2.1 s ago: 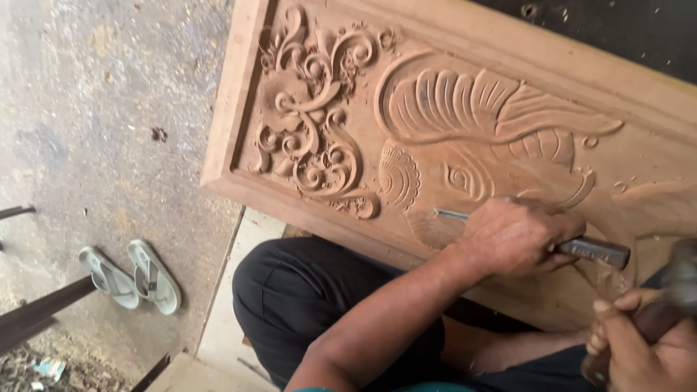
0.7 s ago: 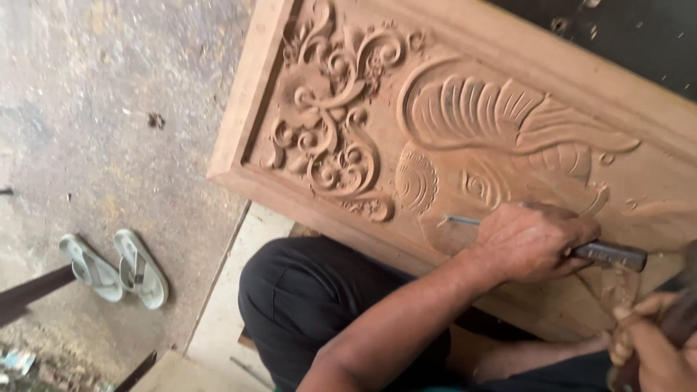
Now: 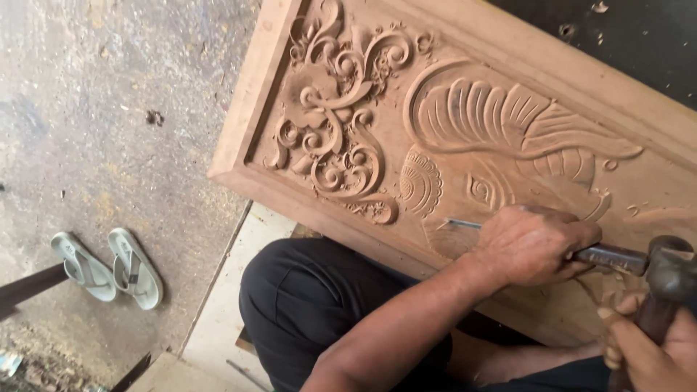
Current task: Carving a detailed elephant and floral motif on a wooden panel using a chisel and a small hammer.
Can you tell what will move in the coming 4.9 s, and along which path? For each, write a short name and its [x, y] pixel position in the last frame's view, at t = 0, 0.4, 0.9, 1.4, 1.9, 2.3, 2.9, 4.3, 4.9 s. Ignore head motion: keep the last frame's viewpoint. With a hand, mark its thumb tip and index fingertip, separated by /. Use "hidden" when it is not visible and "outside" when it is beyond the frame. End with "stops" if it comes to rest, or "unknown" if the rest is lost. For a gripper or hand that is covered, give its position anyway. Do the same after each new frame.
dark-handled carving chisel: [553, 243] [556, 239] [550, 240] [552, 230] [549, 225] [541, 219] [541, 218] [538, 214] [537, 208]
ball-peen hammer with wooden handle: [657, 310] [683, 318] [666, 303] [662, 296] [686, 293] [656, 276] [665, 272] [670, 260] [680, 257]
left hand: [592, 265]/[581, 243] [596, 260]/[583, 241] [591, 255]/[580, 238] [597, 245]/[584, 228] [596, 237]/[573, 224] [591, 227]/[569, 216] [590, 225]/[568, 215] [590, 219]/[564, 212] [589, 212]/[560, 204]
right hand: [614, 312]/[634, 316] [620, 310]/[638, 318] [619, 307]/[635, 310] [623, 298]/[641, 300] [628, 284]/[646, 292] [613, 284]/[625, 277] [610, 279]/[627, 276] [625, 271]/[640, 275] [621, 269]/[640, 269]

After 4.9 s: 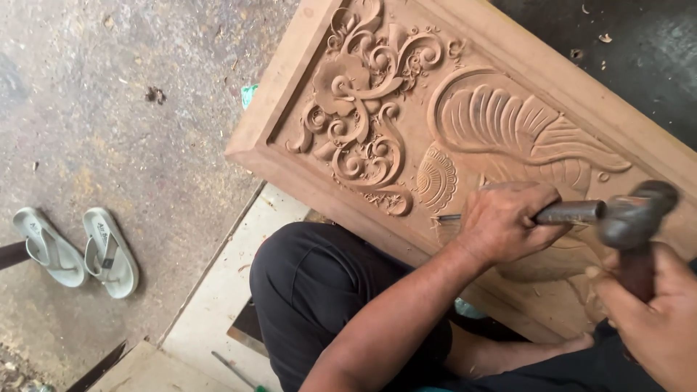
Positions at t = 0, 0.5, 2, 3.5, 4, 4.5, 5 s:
dark-handled carving chisel: [526, 215] [520, 210] [268, 154] [299, 197] [376, 220] [391, 169] hidden
ball-peen hammer with wooden handle: [636, 265] [618, 257] [600, 257] stops
left hand: [570, 220]/[546, 212] [564, 213]/[539, 211] [268, 134]/[259, 140] [296, 188]/[292, 155] [391, 234]/[404, 210] [394, 200]/[393, 207] unknown
right hand: [590, 274]/[606, 274] [586, 264]/[600, 263] [508, 257]/[534, 241] [464, 318]/[469, 309] [477, 325]/[478, 316] [632, 301]/[640, 293] outside

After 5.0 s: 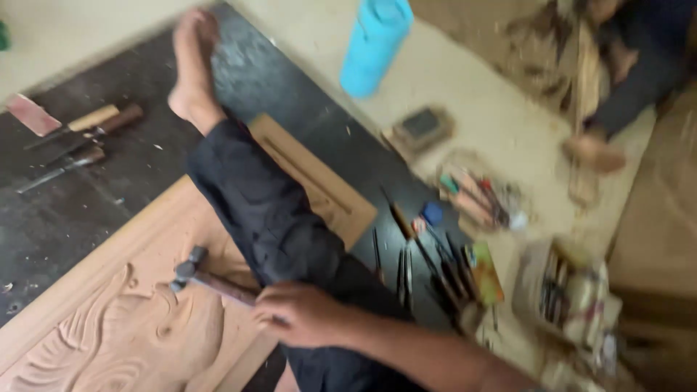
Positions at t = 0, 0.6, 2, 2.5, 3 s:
right hand: [264, 330]/[259, 321] [433, 283]/[431, 280] unknown

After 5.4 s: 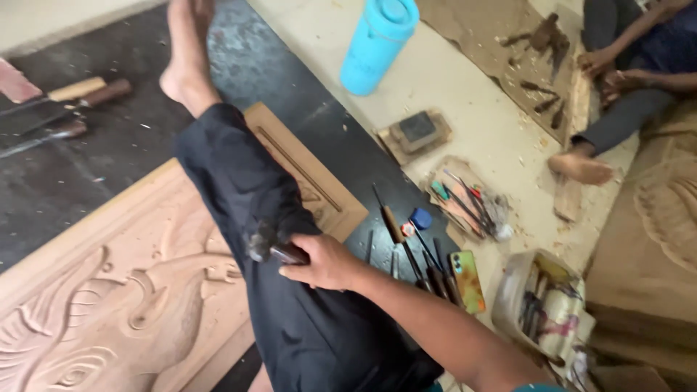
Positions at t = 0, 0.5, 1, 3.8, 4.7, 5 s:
ball-peen hammer with wooden handle: [285, 252] [291, 264] [261, 276] [185, 339] outside outside
right hand: [281, 276]/[289, 265] [292, 282]/[300, 272] [271, 292]/[273, 277] [238, 357]/[237, 334] outside outside

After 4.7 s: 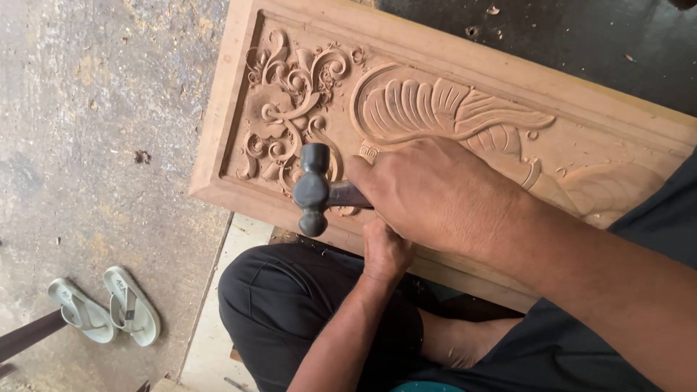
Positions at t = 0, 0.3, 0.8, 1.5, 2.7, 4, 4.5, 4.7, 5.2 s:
dark-handled carving chisel: [368, 207] [369, 203] [364, 198] [364, 196] [373, 194] [381, 186] [385, 186] stops
ball-peen hammer with wooden handle: [351, 194] [355, 188] [347, 178] [347, 174] [358, 166] [368, 154] [380, 154] [388, 154] [389, 152]
left hand: [414, 222]/[411, 216] [413, 219]/[411, 211] [408, 217]/[405, 213] [407, 215]/[404, 205] [413, 212]/[405, 199] [419, 214]/[408, 201] stops
right hand: [397, 203]/[382, 174] [391, 202]/[382, 170] [385, 194]/[377, 163] [386, 190]/[376, 156] [395, 183]/[392, 152] [407, 173]/[407, 142] [419, 173]/[415, 138] stops

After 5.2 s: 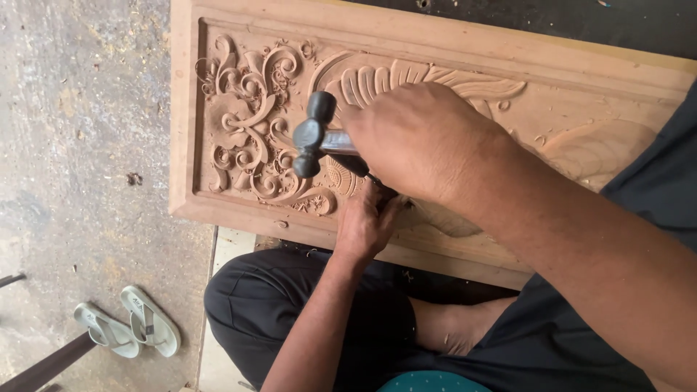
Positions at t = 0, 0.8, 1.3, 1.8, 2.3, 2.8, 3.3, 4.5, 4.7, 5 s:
dark-handled carving chisel: [365, 172] [364, 173] [368, 172] [369, 173] [375, 171] [376, 172] [382, 169] [395, 169] [396, 170] [400, 175]
ball-peen hammer with wooden handle: [345, 142] [343, 143] [352, 141] [353, 144] [365, 140] [368, 142] [382, 137] [414, 128] [418, 135] [422, 139]
left hand: [402, 198]/[391, 183] [400, 199]/[392, 182] [403, 200]/[392, 183] [402, 200]/[392, 183] [406, 199]/[396, 183] [407, 199]/[396, 185] [410, 199]/[397, 188] [412, 201]/[405, 187] stops
right hand: [374, 156]/[375, 121] [381, 157]/[375, 118] [385, 152]/[382, 118] [385, 157]/[385, 125] [392, 154]/[395, 123] [399, 157]/[398, 126] [402, 156]/[409, 124] [433, 148]/[447, 123] [437, 147]/[453, 130] [444, 155]/[457, 137]

